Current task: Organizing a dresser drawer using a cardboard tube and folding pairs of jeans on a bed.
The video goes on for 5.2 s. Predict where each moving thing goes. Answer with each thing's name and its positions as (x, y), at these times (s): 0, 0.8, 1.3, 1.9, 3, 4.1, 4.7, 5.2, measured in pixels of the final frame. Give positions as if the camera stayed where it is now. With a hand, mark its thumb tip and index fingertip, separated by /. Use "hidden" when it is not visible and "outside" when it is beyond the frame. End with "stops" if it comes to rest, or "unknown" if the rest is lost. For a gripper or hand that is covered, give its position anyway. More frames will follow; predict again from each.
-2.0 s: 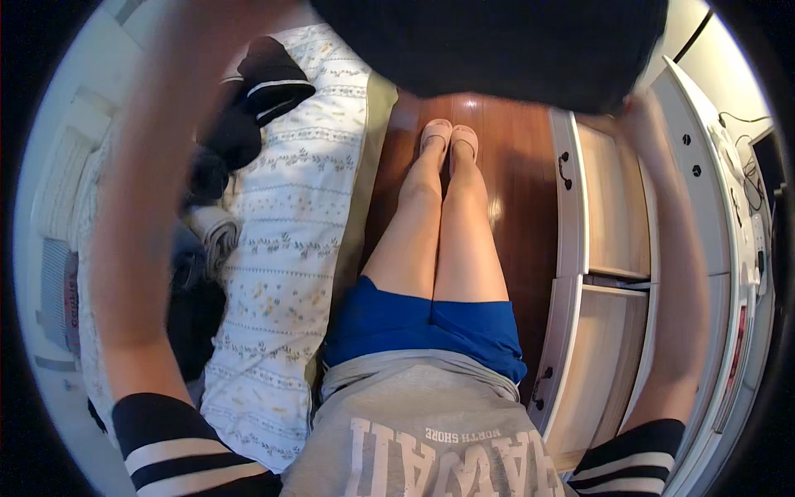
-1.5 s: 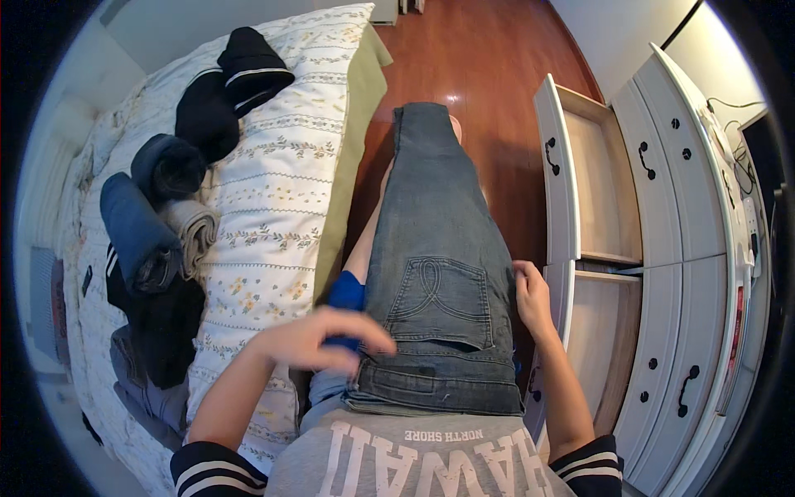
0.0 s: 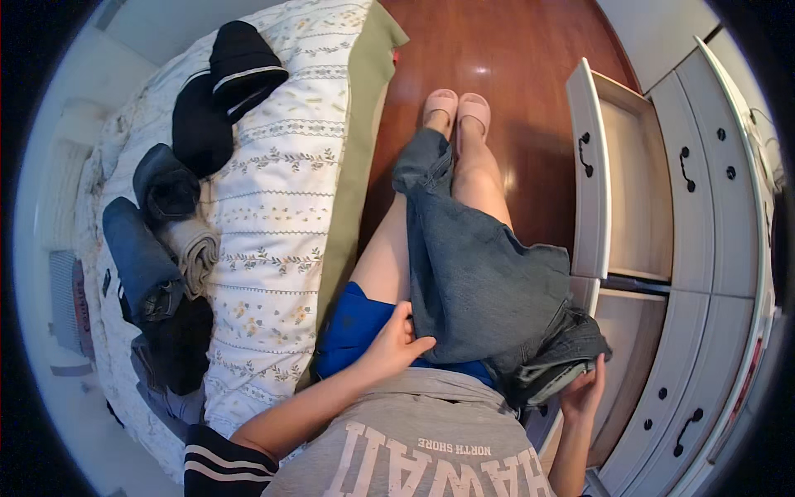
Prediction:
dark gray-blue jeans: (484, 286) (458, 131) (240, 316) (289, 349) (326, 361) stops
rolled blue jeans: (140, 258) (140, 258) (140, 258) (140, 258) (154, 258) (120, 267) stops
folded gray pants: (164, 391) (164, 391) (164, 391) (164, 391) (161, 362) (150, 376) stops
black clothes bundle with white stripes: (176, 338) (176, 338) (176, 338) (176, 338) (162, 320) (143, 330) stops
rolled beige pants: (193, 252) (193, 252) hidden hidden (233, 224) (146, 239) stops
rolled dark denim jeans: (165, 184) (165, 184) (165, 184) (165, 184) (165, 184) (160, 201) (167, 197) (160, 206)
black garment with white-striped band: (200, 124) (200, 124) (200, 124) (200, 124) (200, 124) (200, 124) (168, 149) (165, 148)
folded black garment with thin white trim: (246, 68) (246, 68) (246, 68) (246, 68) (246, 68) (278, 63) (184, 94) (213, 87)
left hand: (432, 337)/(427, 315) (328, 54)/(350, 44) unknown
right hand: (604, 355)/(587, 339) (550, 278)/(537, 278) (513, 55)/(452, 42) (213, 180)/(229, 174) (157, 233)/(192, 223) (269, 39)/(290, 47) (188, 96)/(189, 109) (251, 134)/(256, 149)

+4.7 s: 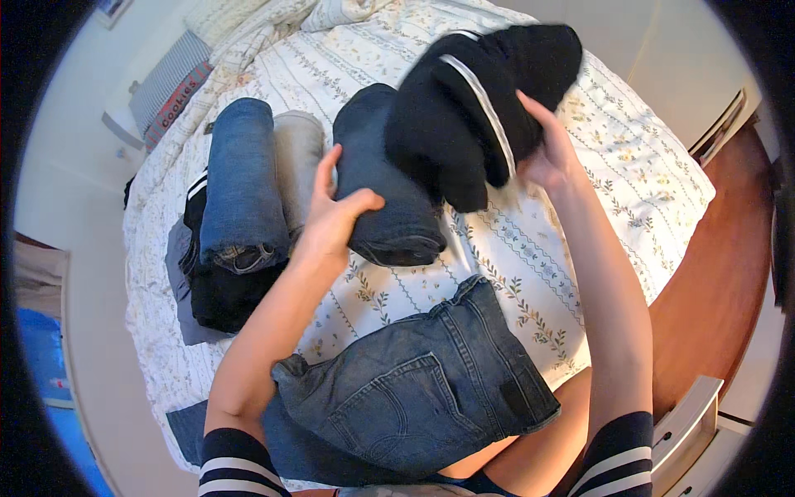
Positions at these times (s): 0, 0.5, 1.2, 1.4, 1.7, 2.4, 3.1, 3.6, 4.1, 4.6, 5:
dark gray-blue jeans: (379, 410) (379, 410) (381, 349) (382, 357) (378, 357) (357, 376) (350, 378) (345, 382) (326, 398) (355, 390) (375, 385)
rolled dark denim jeans: (385, 180) (367, 171) stops
folded black garment with thin white trim: (522, 87) (547, 117) stops
left hand: (379, 203)/(343, 153) (270, 289)/(299, 260) (265, 374)/(254, 376) (242, 392)/(231, 394) (227, 407)/(222, 406) (190, 432)/(194, 439) (200, 447)/(210, 451) (188, 423)/(193, 427) (173, 456)/(178, 454) (196, 389)/(183, 376) (376, 301)/(361, 268)
right hand: (519, 93)/(495, 97) (542, 232)/(525, 242) (601, 272)/(600, 264) (621, 242)/(615, 232) (616, 245)/(619, 238) (641, 233)/(630, 243) (642, 215)/(635, 233) (638, 217)/(626, 229) (640, 198)/(631, 213) (528, 289)/(531, 255) (476, 324)/(474, 269)

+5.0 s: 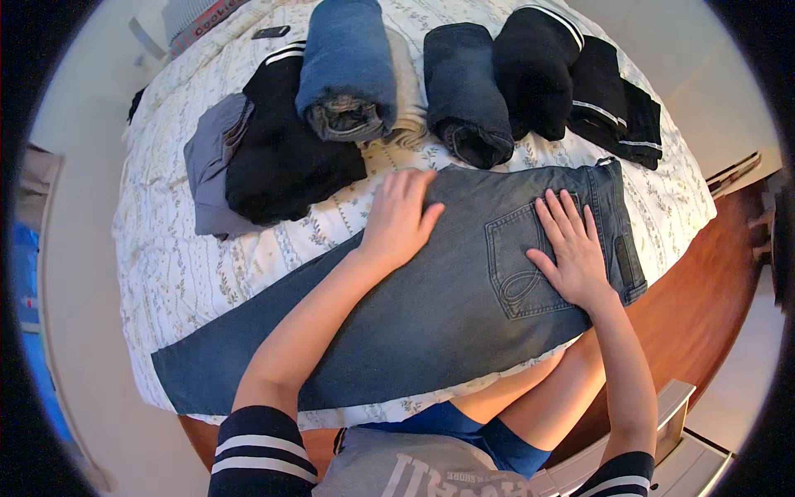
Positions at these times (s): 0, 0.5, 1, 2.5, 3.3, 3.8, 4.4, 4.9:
dark gray-blue jeans: (416, 304) (430, 294) (427, 292) (415, 326) (360, 324) (324, 341) (498, 255) (477, 269)
left hand: (443, 213)/(436, 177) (449, 199)/(427, 193) (461, 171)/(449, 162) (450, 273)/(464, 235) (179, 369)/(168, 375) (87, 366)/(96, 347) (617, 260)/(623, 208) (318, 273)/(312, 264)

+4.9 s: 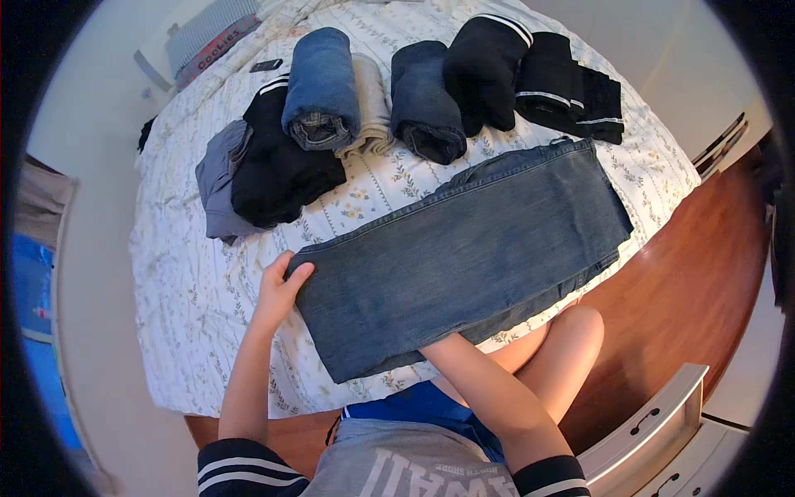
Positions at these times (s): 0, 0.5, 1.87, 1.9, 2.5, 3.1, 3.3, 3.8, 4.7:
dark gray-blue jeans: (453, 258) (452, 259) (334, 351) (338, 354) (360, 302) (356, 305) (361, 302) (370, 300) (380, 273)
left hand: (309, 269)/(305, 263) (405, 236)/(402, 203) (97, 383)/(95, 374) (100, 384)/(99, 374) (165, 361)/(162, 354) (148, 358)/(150, 364) (166, 360)/(159, 356) (348, 233)/(345, 219) (392, 361)/(402, 312)
right hand: (386, 267)/(371, 256) (395, 277)/(382, 263) (671, 198)/(665, 175) (669, 186)/(659, 163) (538, 199)/(566, 204) (555, 186)/(581, 199) (557, 197)/(587, 188) (507, 163)/(502, 151) (518, 258)/(514, 214)

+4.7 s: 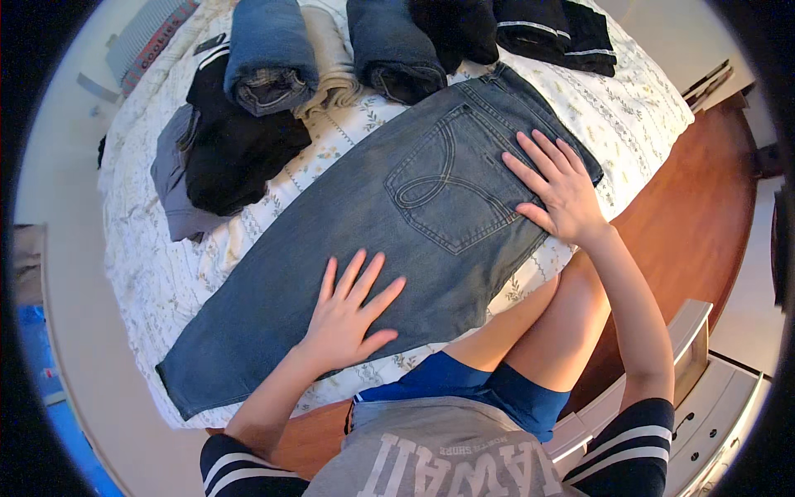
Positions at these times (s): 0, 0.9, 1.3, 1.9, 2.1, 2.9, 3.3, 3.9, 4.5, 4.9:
dark gray-blue jeans: (366, 242) (351, 279) (346, 279) (315, 279) (306, 288) (311, 296) (304, 290) (392, 212) (396, 216) (389, 225)
left hand: (397, 337)/(398, 282) (308, 365)/(316, 335) (442, 329)/(442, 306) (391, 314)/(379, 314) (324, 335)/(314, 340) (167, 379)/(171, 384) (125, 408)/(127, 394) (547, 85)/(519, 82) (319, 361)/(312, 322) (294, 369)/(294, 342)
right hand: (518, 204)/(509, 156) (488, 319)/(476, 297) (476, 331)/(475, 305) (438, 313)/(436, 304) (418, 322)/(403, 279) (428, 301)/(415, 260) (359, 325)/(378, 258) (346, 334)/(365, 285) (355, 325)/(360, 284) (363, 318)/(380, 280)

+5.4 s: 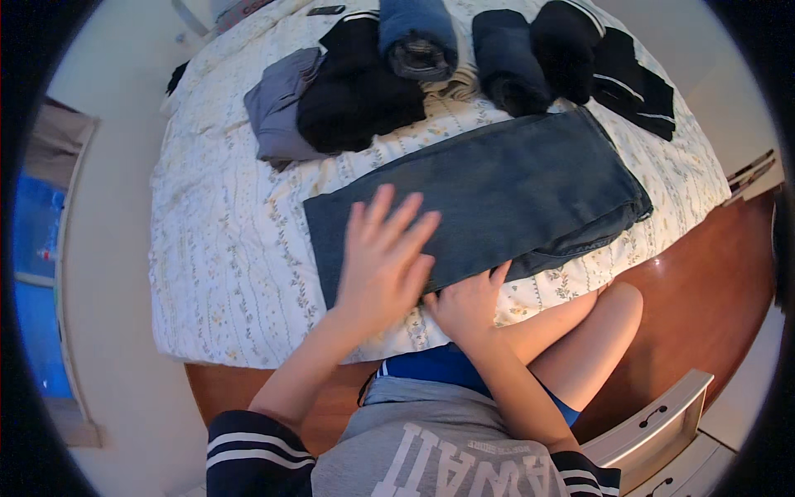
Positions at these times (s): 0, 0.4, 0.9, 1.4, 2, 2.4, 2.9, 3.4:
dark gray-blue jeans: (478, 205) (491, 209) (495, 205) (478, 211) (465, 242) (537, 260) (549, 253) (543, 262)
left hand: (424, 266)/(429, 220) (481, 294)/(489, 244) (505, 299)/(504, 238) (335, 250)/(325, 247) (347, 142)/(351, 96) (520, 411)/(589, 363) (553, 376)/(562, 333) (490, 326)/(491, 278)
right hand: (423, 286)/(442, 249) (519, 279)/(528, 250) (600, 168)/(620, 150) (610, 163)/(606, 158) (617, 367)/(618, 339) (590, 407)/(592, 385) (630, 369)/(669, 325) (632, 362)/(631, 343)

